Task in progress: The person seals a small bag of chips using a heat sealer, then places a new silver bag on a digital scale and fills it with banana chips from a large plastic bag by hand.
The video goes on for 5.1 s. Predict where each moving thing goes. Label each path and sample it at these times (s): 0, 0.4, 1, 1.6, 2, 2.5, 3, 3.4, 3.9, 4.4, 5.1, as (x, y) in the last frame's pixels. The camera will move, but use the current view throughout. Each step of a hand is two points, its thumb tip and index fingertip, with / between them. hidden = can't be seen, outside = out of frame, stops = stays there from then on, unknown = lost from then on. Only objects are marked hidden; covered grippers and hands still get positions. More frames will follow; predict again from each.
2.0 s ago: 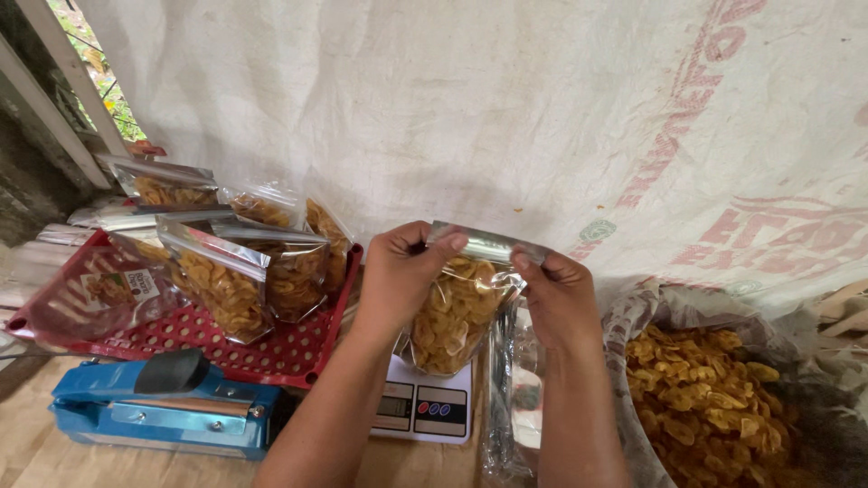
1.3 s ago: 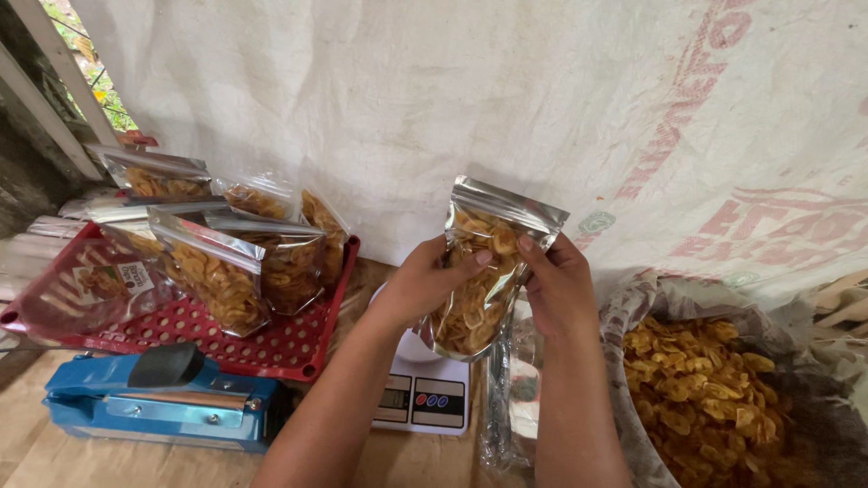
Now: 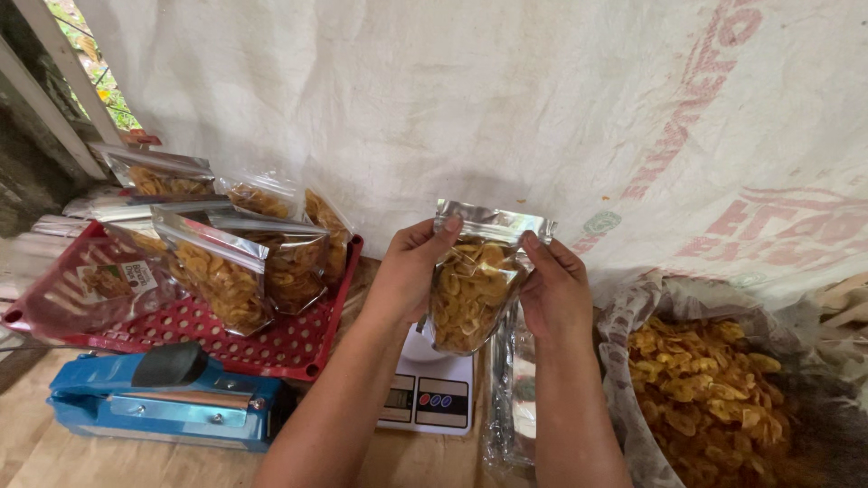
filled pouch of banana chips: (477, 278) (478, 270) (377, 360) (213, 468) outside outside outside outside outside stops
left hand: (452, 218)/(471, 228) (441, 210)/(459, 220) (361, 380)/(347, 333) (195, 448)/(211, 436) (147, 482)/(173, 471) outside/(158, 479) outside/(156, 476) outside/(152, 479) outside/(152, 478) outside/(160, 484) outside/(161, 485)
right hand: (531, 239)/(532, 237) (538, 237)/(534, 237) (419, 294)/(414, 276) (202, 398)/(162, 353) (197, 393)/(158, 371) (212, 401)/(178, 378) (222, 402)/(188, 383) (223, 412)/(191, 385) (222, 408)/(198, 381) (217, 409)/(191, 382) (224, 411)/(200, 383)

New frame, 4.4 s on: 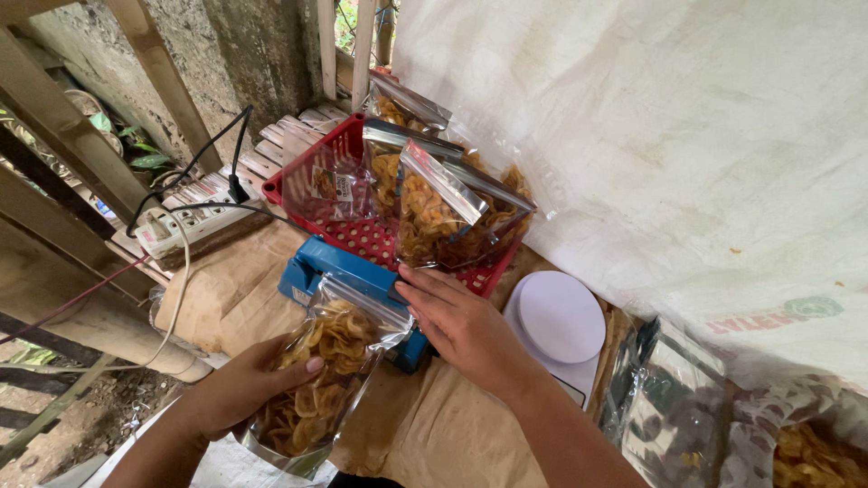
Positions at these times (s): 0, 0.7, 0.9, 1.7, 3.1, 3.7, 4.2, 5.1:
filled pouch of banana chips: (323, 374) (321, 374) (320, 374) (318, 373) (320, 370) (417, 383) (517, 328) (485, 236)
left hand: (321, 355)/(322, 352) (319, 354)/(322, 353) (317, 357)/(318, 353) (319, 360)/(318, 355) (318, 359)/(307, 357) (410, 395)/(415, 353) (504, 360)/(485, 308) (473, 327)/(456, 269)
right hand: (411, 318)/(397, 286) (412, 322)/(400, 290) (413, 320)/(403, 288) (414, 316)/(405, 292) (417, 313)/(407, 287) (480, 287)/(485, 255) (519, 354)/(526, 324) (480, 262)/(507, 236)

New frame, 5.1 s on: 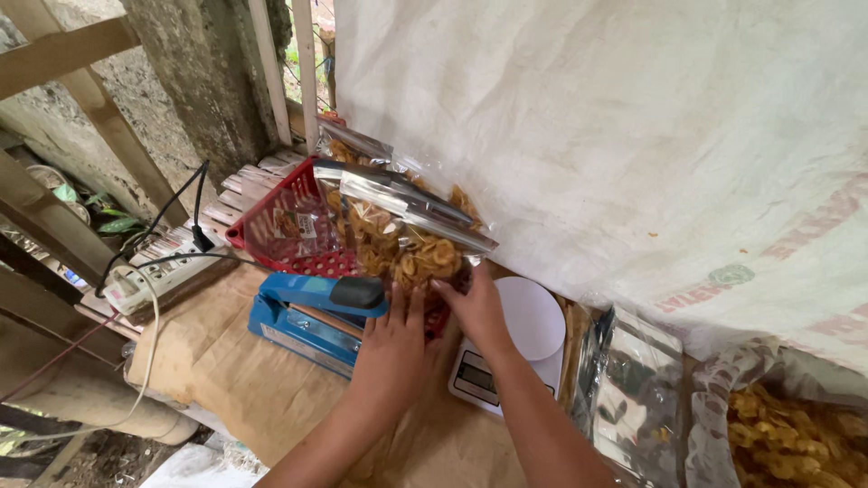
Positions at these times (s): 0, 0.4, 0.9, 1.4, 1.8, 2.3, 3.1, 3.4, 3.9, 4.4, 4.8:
empty silver pouch: hidden hidden (635, 395) (635, 395) (646, 371) (655, 378) (637, 329) (606, 322) (627, 333) (620, 305) (621, 317)
left hand: (436, 341)/(412, 288) (454, 322)/(425, 276) (605, 342)/(617, 337) (615, 349)/(609, 343) (617, 305)/(608, 307) (601, 358)/(625, 362) (573, 312)/(569, 310) (585, 338)/(577, 331) (596, 340)/(599, 327) (600, 343)/(589, 308) (548, 301)/(549, 290)
right hand: (435, 278)/(457, 251) (463, 297)/(471, 273) (678, 375)/(691, 347) (647, 379)/(653, 360) (655, 381)/(663, 361) (727, 370)/(700, 351) (675, 349)/(708, 323) (591, 343)/(603, 326) (632, 354)/(631, 338) (619, 349)/(626, 332) (659, 346)/(706, 335)

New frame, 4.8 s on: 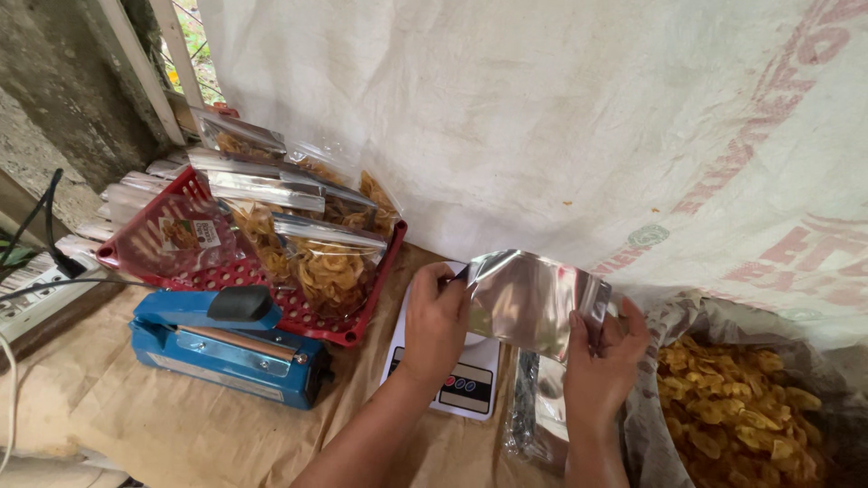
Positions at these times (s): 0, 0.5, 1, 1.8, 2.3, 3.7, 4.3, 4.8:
empty silver pouch: (532, 301) (531, 307) (521, 293) (494, 299) (495, 301) (520, 292) (532, 295) (538, 315)
left hand: (463, 294)/(463, 282) (505, 325)/(512, 307) (503, 311)/(508, 307) (506, 311)/(503, 319) (507, 317)/(507, 319) (515, 319)/(508, 302) (463, 279)/(465, 275) (465, 287)/(467, 292)
right hand: (576, 324)/(618, 306) (565, 323)/(572, 312) (506, 341)/(511, 304) (507, 342)/(512, 308) (519, 339)/(516, 306) (536, 325)/(542, 310) (587, 333)/(581, 328) (610, 349)/(599, 343)

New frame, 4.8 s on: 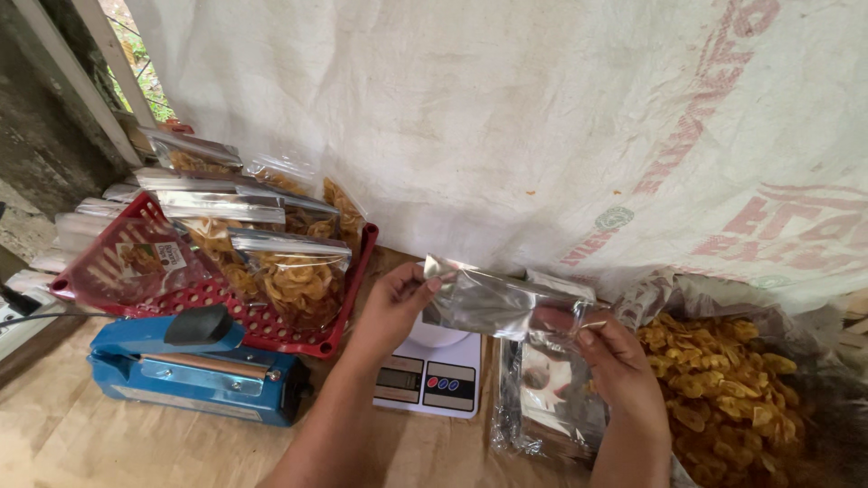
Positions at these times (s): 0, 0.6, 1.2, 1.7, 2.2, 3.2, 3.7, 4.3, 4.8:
empty silver pouch: (509, 304) (513, 305) (511, 302) (509, 310) (515, 309) (525, 309) (519, 299) (503, 283) (574, 293)
left hand: (437, 284)/(440, 289) (443, 289)/(438, 273) (445, 289)/(444, 281) (435, 288)/(432, 285) (447, 285)/(446, 291) (460, 284)/(451, 285) (446, 279)/(442, 279) (553, 354)/(588, 279) (610, 351)/(629, 271)
right hand: (584, 330)/(572, 326) (583, 324)/(571, 324) (574, 326)/(565, 317) (566, 344)/(556, 339) (573, 345)/(562, 335) (581, 341)/(570, 332) (583, 330)/(571, 319) (568, 320)/(562, 309) (729, 375)/(738, 369)

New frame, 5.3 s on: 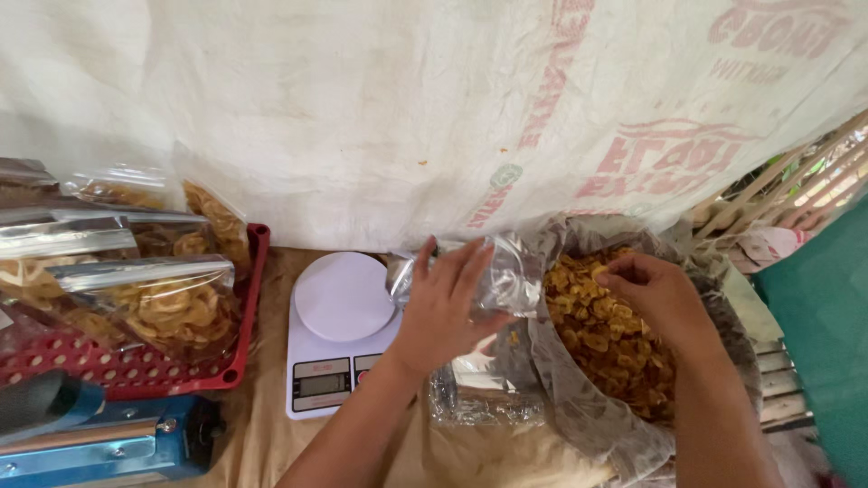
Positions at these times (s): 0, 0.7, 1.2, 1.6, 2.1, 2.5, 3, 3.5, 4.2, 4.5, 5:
banana chip: hidden hidden (583, 310) (529, 286) hidden hidden hidden hidden hidden hidden hidden
left hand: (515, 313)/(487, 244) (516, 315)/(486, 248) (517, 319)/(495, 257) (528, 331)/(505, 259) (524, 323)/(498, 257) (524, 329)/(503, 262) stops
right hand: (600, 278)/(607, 280) (590, 321)/(586, 308) (592, 310)/(597, 310) (567, 274)/(567, 263) (603, 347)/(604, 326) (590, 308)/(594, 306) (591, 333)/(593, 324) (563, 319)/(548, 292) (593, 308)/(589, 300) (603, 310)/(602, 305) (616, 278)/(608, 270)

